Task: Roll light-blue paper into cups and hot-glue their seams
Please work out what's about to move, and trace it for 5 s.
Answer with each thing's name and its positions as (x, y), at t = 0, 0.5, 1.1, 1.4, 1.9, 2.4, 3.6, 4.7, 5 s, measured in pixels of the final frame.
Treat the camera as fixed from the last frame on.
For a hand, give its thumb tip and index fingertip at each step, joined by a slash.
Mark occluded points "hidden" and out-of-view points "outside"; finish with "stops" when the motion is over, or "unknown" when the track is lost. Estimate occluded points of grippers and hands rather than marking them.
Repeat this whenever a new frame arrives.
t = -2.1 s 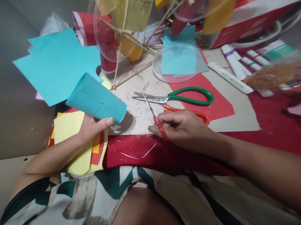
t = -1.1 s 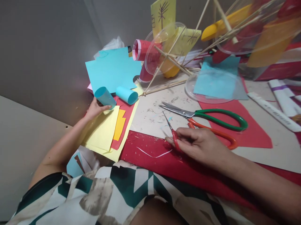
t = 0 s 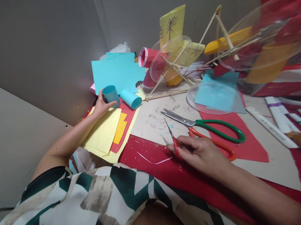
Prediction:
light-blue paper tube: (131, 99) (131, 99) (131, 99) (131, 99) (131, 99) (131, 99) (131, 99) (165, 116) (175, 117)
small red scissors: (173, 138) (172, 136) (171, 143) (172, 150) (183, 153) (188, 151) hidden hidden (109, 114)
left hand: (117, 103)/(108, 89) (110, 103)/(100, 92) (181, 145)/(181, 138) (179, 147)/(177, 148) (187, 151)/(186, 153) (198, 149)/(186, 153) (113, 113)/(110, 112) (170, 124)/(174, 94) (183, 120)/(177, 94)
right hand: (167, 146)/(184, 156) (170, 143)/(187, 152) (166, 152)/(183, 154) (163, 162)/(172, 152) (170, 171)/(180, 163) (195, 170)/(182, 166) (167, 148)/(168, 156) (175, 138)/(179, 110) (176, 134)/(180, 108)

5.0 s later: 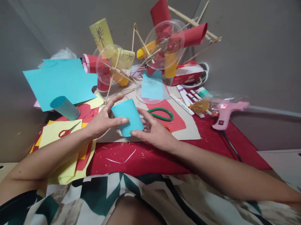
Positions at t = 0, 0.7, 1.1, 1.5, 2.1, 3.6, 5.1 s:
light-blue paper tube: (128, 117) (131, 116) (126, 106) (133, 114) (132, 117) (135, 127) (274, 62)
large light-blue paper sheet with cutouts: (61, 83) (61, 83) (61, 83) (61, 83) (61, 83) (61, 83) (81, 128)
left hand: (129, 121)/(124, 98) (128, 116)/(123, 122) (117, 104)/(112, 119) (130, 119)/(128, 123) (131, 123)/(127, 130) (28, 77)/(12, 65) (54, 111)/(44, 111)
right hand: (129, 134)/(130, 109) (134, 128)/(131, 106) (148, 108)/(149, 102) (135, 123)/(135, 126) (133, 124)/(141, 134) (130, 138)/(133, 107) (218, 93)/(233, 69)

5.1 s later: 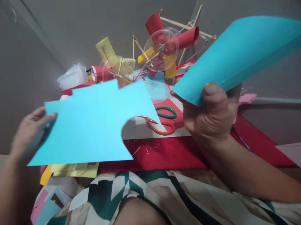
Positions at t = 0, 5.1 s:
light-blue paper tube: (233, 59) (198, 88)
large light-blue paper sheet with cutouts: (92, 125) (122, 141)
large scissors with green and orange handles: (151, 117) (97, 101)
left hand: (72, 112)/(64, 113) (97, 99)/(93, 96)
right hand: (197, 87)/(209, 67) (167, 113)/(179, 98)

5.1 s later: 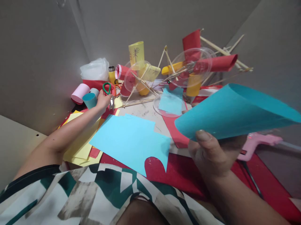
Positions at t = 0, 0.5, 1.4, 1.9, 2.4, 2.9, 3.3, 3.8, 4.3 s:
light-blue paper tube: (233, 114) (244, 109) (270, 104) (254, 103) (183, 109) (159, 123) (155, 136) (156, 142) (153, 141)
large light-blue paper sheet with cutouts: (132, 141) (135, 143) (151, 136) (146, 129) (148, 118) stops
left hand: (112, 94)/(109, 90) (113, 120)/(111, 110) (137, 105)/(145, 102) (149, 98)/(160, 95) (151, 110)/(154, 101) (163, 128)/(160, 102) (157, 151)/(162, 118) (152, 157)/(164, 126) (149, 156)/(161, 126)
right hand: (189, 128)/(205, 118) (206, 131)/(238, 97) (220, 123)/(243, 104) (210, 121)/(236, 97) (167, 123)/(179, 103) (156, 144)/(167, 110) (191, 151)/(201, 135) (185, 152)/(185, 142) (177, 149)/(174, 146)

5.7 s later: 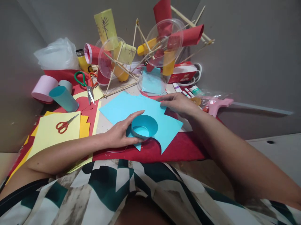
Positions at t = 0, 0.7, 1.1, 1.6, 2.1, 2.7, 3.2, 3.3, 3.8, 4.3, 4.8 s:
light-blue paper tube: (143, 128) (135, 112) (139, 98) (158, 103) (157, 104) (154, 105) (154, 109) (155, 109) (155, 108) (157, 110) (153, 106)
large light-blue paper sheet with cutouts: (140, 114) (125, 123) (122, 125) stops
left hand: (143, 143)/(145, 111) (140, 128)/(134, 97) (147, 114)/(140, 90) (155, 121)/(161, 89) (152, 121)/(160, 92) (135, 109)/(150, 92) (136, 110)/(151, 99) (137, 111)/(152, 100) (139, 110)/(154, 99) (152, 100)/(154, 64) (156, 125)/(161, 82)
right hand: (158, 105)/(153, 103) (138, 99)/(134, 95) (160, 98)/(154, 97) (167, 102)/(162, 100) (168, 103)/(163, 100) (162, 115)/(157, 101) (167, 113)/(161, 113) (167, 114)/(160, 112) (166, 114)/(162, 114) (172, 94)/(173, 98) (166, 96)/(161, 100)

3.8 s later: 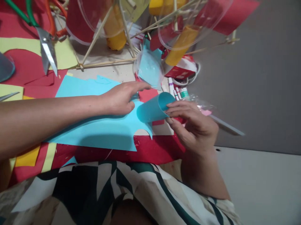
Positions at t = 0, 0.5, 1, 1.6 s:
light-blue paper tube: (155, 108) (167, 117) (164, 110) (153, 90)
right hand: (166, 120)/(166, 120) (204, 102)/(188, 103) (180, 98)/(167, 100) (206, 116)/(207, 120)

